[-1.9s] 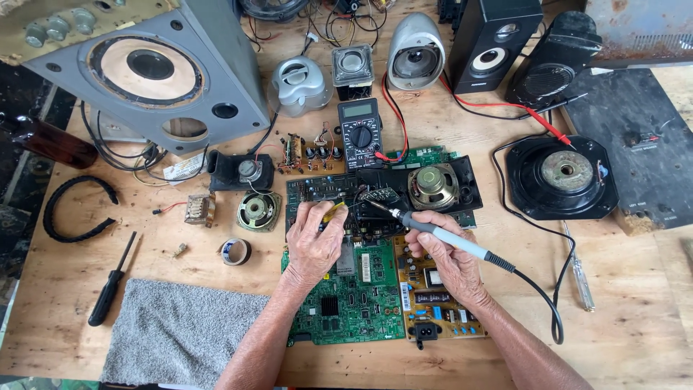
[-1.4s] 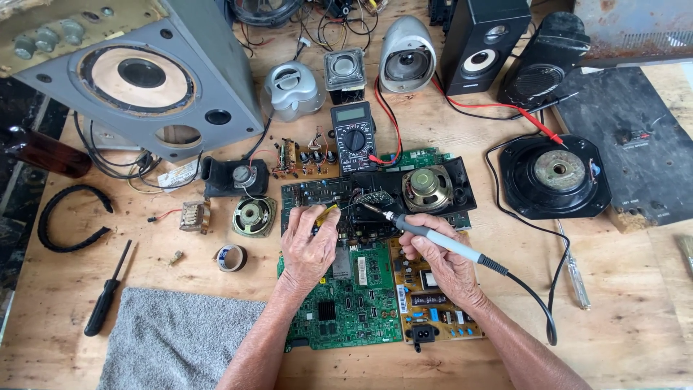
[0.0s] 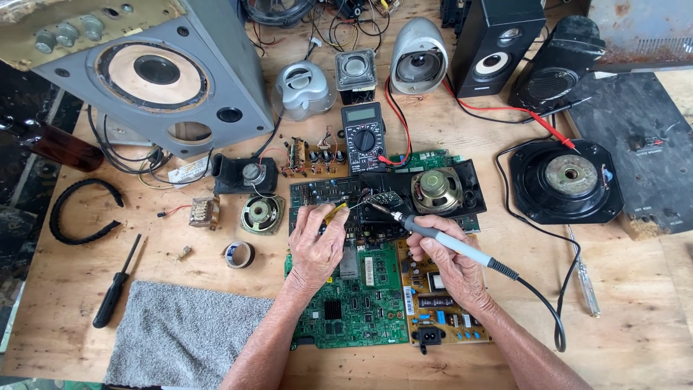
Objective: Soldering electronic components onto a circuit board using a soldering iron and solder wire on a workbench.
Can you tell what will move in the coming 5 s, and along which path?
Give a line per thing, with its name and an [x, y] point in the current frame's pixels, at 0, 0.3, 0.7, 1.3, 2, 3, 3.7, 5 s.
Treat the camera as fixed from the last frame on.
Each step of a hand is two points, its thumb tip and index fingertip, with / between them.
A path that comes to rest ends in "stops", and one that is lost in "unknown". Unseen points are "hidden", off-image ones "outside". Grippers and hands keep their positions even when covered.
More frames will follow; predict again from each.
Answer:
light blue soldering iron: [443, 238] [446, 238] [453, 237] [467, 255] [459, 224] [461, 224] [464, 224] [452, 227]
right hand: [425, 239]/[417, 222] [429, 239]/[420, 222] [437, 235]/[427, 219] [451, 260]/[437, 245] [446, 222]/[434, 208] [448, 220]/[437, 206] [450, 221]/[440, 207] [437, 225]/[427, 212]

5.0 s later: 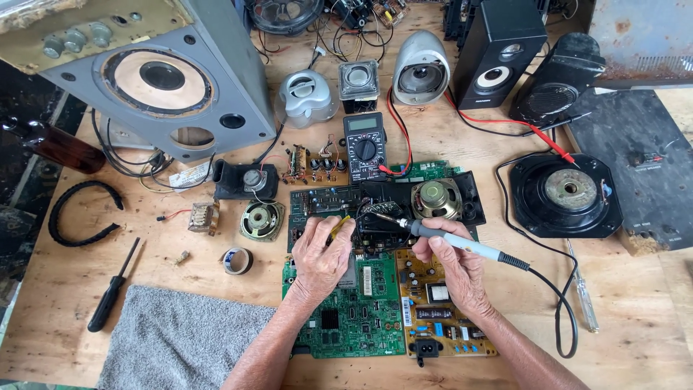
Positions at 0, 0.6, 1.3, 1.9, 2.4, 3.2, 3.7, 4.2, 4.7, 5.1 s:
light blue soldering iron: [450, 238] [455, 238] [453, 239] [455, 239] [456, 239] [464, 240] [469, 261] [460, 261] [456, 263] [473, 241]
yellow solder wire spool: [339, 227] [342, 228] [342, 227] [341, 227] [341, 226] [345, 224] [390, 259] [392, 271] [394, 272] [410, 247]
left hand: [344, 228]/[353, 225] [346, 228]/[357, 225] [346, 228]/[357, 223] [345, 227]/[355, 221] [344, 227]/[354, 221] [350, 227]/[357, 220] [389, 261]/[389, 252] [388, 271]/[390, 263] [389, 272]/[391, 264] [400, 249]/[412, 243]
right hand: [436, 236]/[426, 223] [439, 235]/[430, 221] [440, 235]/[429, 222] [442, 236]/[430, 221] [444, 236]/[432, 222] [451, 236]/[440, 221] [434, 268]/[448, 244] [423, 265]/[438, 242] [423, 266]/[432, 244] [442, 245]/[453, 225]

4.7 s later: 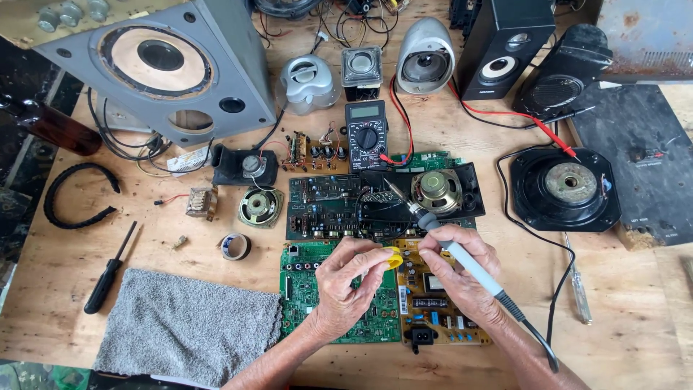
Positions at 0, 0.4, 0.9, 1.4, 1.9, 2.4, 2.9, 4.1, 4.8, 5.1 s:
light blue soldering iron: [455, 250] [473, 230] [451, 202] [455, 199] [470, 192] [479, 204] [492, 228] [465, 228] stops
yellow solder wire spool: [393, 258] [410, 233] [386, 211] [385, 210] [364, 200] [339, 201] [344, 210] hidden hidden hidden
left hand: [389, 259]/[391, 250] [400, 236]/[413, 230] [387, 212]/[395, 199] [383, 214]/[391, 200] [360, 203]/[370, 191] [339, 203]/[351, 198] [345, 212]/[358, 210] [354, 213]/[360, 213] stops
right hand: [422, 253]/[432, 232] [441, 233]/[453, 214] [428, 197]/[434, 181] [430, 193]/[437, 178] [445, 190]/[450, 170] [454, 201]/[446, 192] [484, 215]/[456, 222] [441, 226]/[442, 215] stops

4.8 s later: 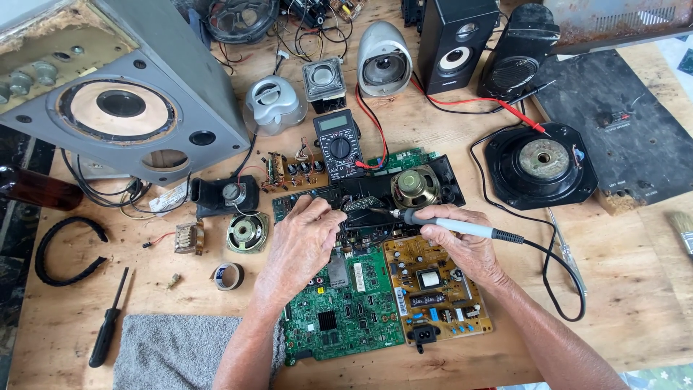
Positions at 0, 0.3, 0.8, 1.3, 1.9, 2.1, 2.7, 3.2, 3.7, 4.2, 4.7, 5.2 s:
light blue soldering iron: [444, 224] [443, 225] [442, 225] [441, 224] [442, 225] [441, 225] [440, 226] [439, 228] [440, 227] [440, 227] [449, 224] [459, 182]
right hand: [422, 227]/[421, 214] [420, 227]/[418, 213] [418, 227]/[416, 213] [420, 228]/[417, 214] [421, 228]/[418, 213] [421, 228]/[418, 213] [421, 229]/[417, 214] [420, 230]/[416, 215] [421, 231]/[417, 215] [420, 231]/[416, 215] [429, 228]/[422, 211] [443, 180]/[430, 175]

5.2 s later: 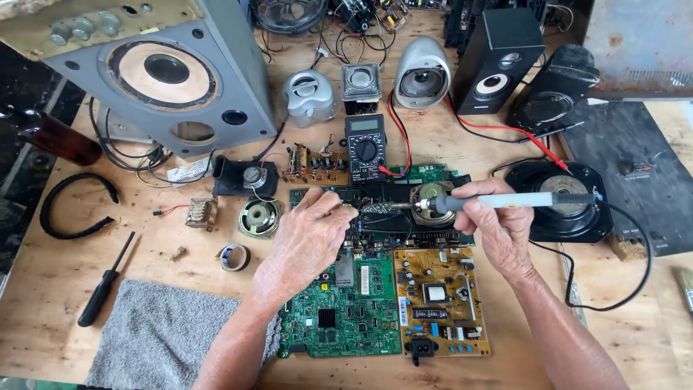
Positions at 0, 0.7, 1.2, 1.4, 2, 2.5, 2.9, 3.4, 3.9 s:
light blue soldering iron: [487, 202] [474, 203] [472, 206] [472, 205] [472, 205] [465, 206] [466, 209] [461, 218] [461, 220]
right hand: [472, 198]/[459, 190] [450, 210]/[446, 194] [447, 213]/[445, 196] [446, 213]/[443, 195] [448, 212]/[445, 195] [442, 214]/[439, 197] [440, 217]/[437, 199] [436, 224]/[435, 205] [438, 222]/[435, 208]

